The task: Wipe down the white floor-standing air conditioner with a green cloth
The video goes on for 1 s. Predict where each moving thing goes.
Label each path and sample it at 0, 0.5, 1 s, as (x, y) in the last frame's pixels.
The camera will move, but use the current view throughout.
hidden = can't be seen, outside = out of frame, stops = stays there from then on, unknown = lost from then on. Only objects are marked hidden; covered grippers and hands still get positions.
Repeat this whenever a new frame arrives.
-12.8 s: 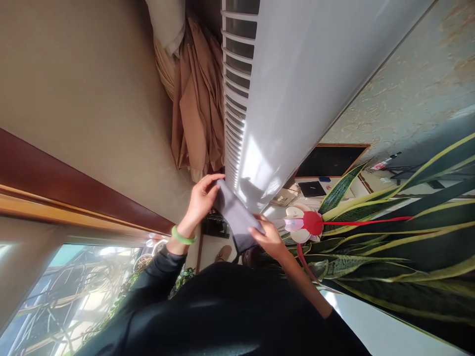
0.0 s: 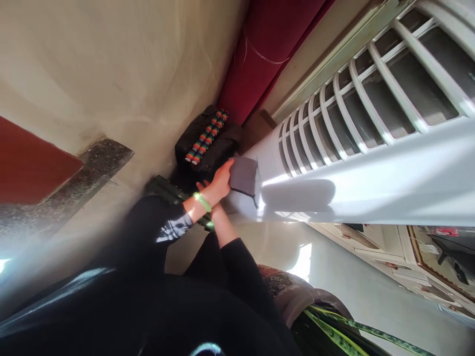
green and grey cleaning cloth: hidden (252, 184) (229, 166)

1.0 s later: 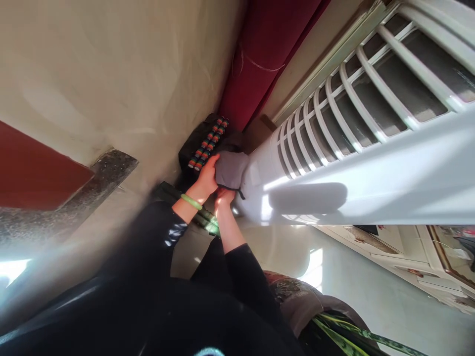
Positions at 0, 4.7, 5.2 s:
green and grey cleaning cloth: (231, 170) hidden (278, 167)

